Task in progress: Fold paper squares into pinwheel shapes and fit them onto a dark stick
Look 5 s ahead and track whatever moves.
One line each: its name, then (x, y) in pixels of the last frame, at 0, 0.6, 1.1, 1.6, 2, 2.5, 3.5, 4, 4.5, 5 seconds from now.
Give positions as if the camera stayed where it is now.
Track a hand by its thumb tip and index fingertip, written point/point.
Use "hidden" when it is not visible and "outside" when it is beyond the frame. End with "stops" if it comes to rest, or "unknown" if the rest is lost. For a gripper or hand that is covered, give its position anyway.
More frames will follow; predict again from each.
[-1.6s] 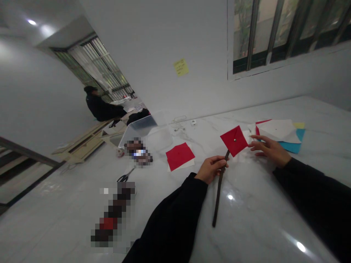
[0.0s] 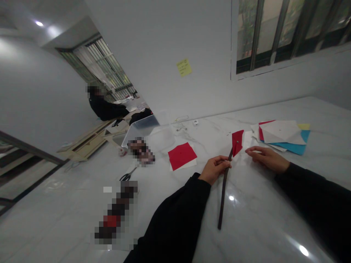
right hand: (246, 153)/(246, 155) (246, 152)/(244, 148) (248, 148)/(245, 148) (244, 156)/(246, 164) (245, 167)/(245, 173) (249, 148)/(249, 143) (244, 161)/(246, 170) unknown

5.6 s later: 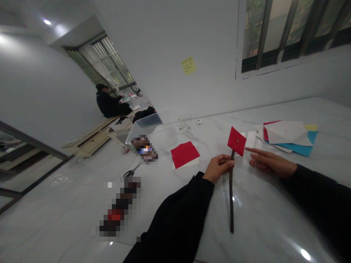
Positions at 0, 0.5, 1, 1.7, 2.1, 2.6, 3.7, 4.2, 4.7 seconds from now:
red folded paper pinwheel: (237, 141) (240, 143) (239, 143) (240, 144) (240, 142) (248, 149) (241, 142) (242, 144) (242, 145)
left hand: (237, 163)/(233, 161) (239, 166)/(235, 163) (239, 166)/(234, 164) (239, 167)/(234, 163) (237, 164)/(235, 162) (239, 170)/(237, 167) (236, 165)/(234, 163) (238, 167)/(236, 165) (239, 167)/(236, 166)
right hand: (251, 154)/(246, 153) (254, 148)/(253, 145) (247, 157)/(243, 152) (247, 174)/(243, 178) (255, 148)/(254, 140) (254, 147)/(251, 144) (248, 157)/(252, 167) (253, 151)/(249, 148) (252, 150)/(251, 140)

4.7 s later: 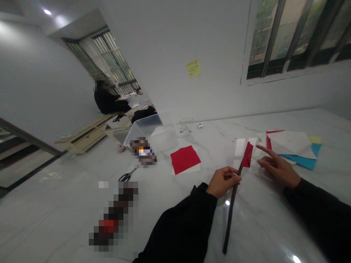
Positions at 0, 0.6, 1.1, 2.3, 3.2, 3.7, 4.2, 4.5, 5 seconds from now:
right hand: (257, 161)/(255, 149) (257, 160)/(254, 158) (258, 158)/(263, 173) (252, 165)/(253, 178) (258, 159)/(254, 167) (257, 158)/(251, 153) (258, 157)/(251, 159) (257, 158)/(258, 167) (255, 157)/(257, 166)

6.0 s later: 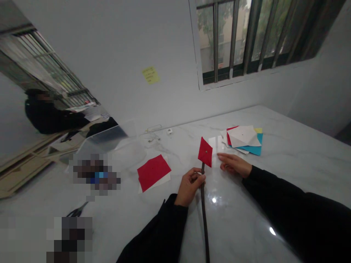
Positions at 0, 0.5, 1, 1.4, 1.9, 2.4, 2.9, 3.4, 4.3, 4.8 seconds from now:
red folded paper pinwheel: (205, 152) (199, 150) (203, 165) (201, 170) (196, 170) (189, 167) (192, 167) (196, 163) (194, 170) (192, 171)
dark stick: (204, 212) (203, 213) (218, 220) (218, 222) (213, 221) (201, 222) (202, 223) (209, 218) (213, 223) (213, 223)
small silver pin: (206, 151) (199, 149) (203, 164) (201, 170) (196, 169) (195, 167) (193, 165) (197, 161) (194, 170) (192, 170)
left hand: (207, 175)/(204, 174) (203, 176)/(202, 174) (198, 175)/(200, 170) (197, 173)/(198, 164) (195, 171)/(196, 164) (189, 168)/(190, 162) (191, 169)/(191, 162) (186, 165)/(190, 161) (193, 168)/(192, 165) (191, 167)/(191, 164)
right hand: (218, 159)/(215, 161) (213, 180)/(211, 187) (212, 224)/(217, 233) (215, 235)/(220, 243) (207, 179)/(203, 181) (192, 168)/(190, 170) (194, 166)/(191, 166) (198, 162)/(198, 163) (195, 171)/(193, 167) (197, 169)/(197, 161)

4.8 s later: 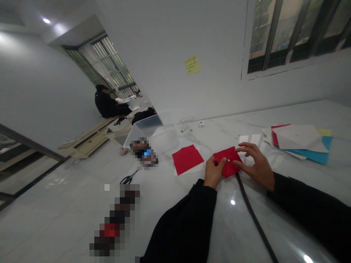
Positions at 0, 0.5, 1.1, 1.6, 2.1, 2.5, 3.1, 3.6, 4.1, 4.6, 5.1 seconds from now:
small silver pin: (229, 161) (229, 161) (229, 162) hidden hidden hidden hidden (242, 145) (245, 146) stops
left hand: (228, 157)/(226, 155) (230, 159)/(228, 155) (232, 163)/(229, 156) (232, 164)/(229, 157) (232, 163)/(229, 157) (232, 163)/(230, 157) (229, 162)/(227, 155) (219, 152)/(222, 155) stops
right hand: (235, 161)/(235, 151) (233, 163)/(229, 160) (233, 163)/(231, 160) (233, 164)/(232, 162) (233, 162)/(234, 163) (233, 163)/(232, 161) (237, 155)/(236, 157) (246, 147)/(242, 147) (247, 148)/(246, 146) stops

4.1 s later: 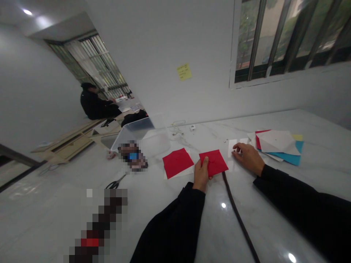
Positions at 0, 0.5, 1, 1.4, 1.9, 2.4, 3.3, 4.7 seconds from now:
red folded paper pinwheel: (213, 163) (215, 163) (215, 162) (215, 161) (215, 161) (218, 159) (222, 160) (224, 153)
left hand: (209, 155)/(211, 161) (210, 157)/(212, 163) (211, 157)/(213, 162) (211, 156)/(213, 161) (213, 160)/(213, 161) (213, 159)/(216, 160) (218, 165)/(211, 156) (210, 157)/(212, 158)
right hand: (234, 152)/(234, 150) (235, 152)/(235, 153) (236, 154)/(234, 152) (235, 151)/(234, 153) (233, 152)/(229, 150) (224, 161)/(223, 163) (227, 161)/(228, 144) (232, 155)/(230, 145)

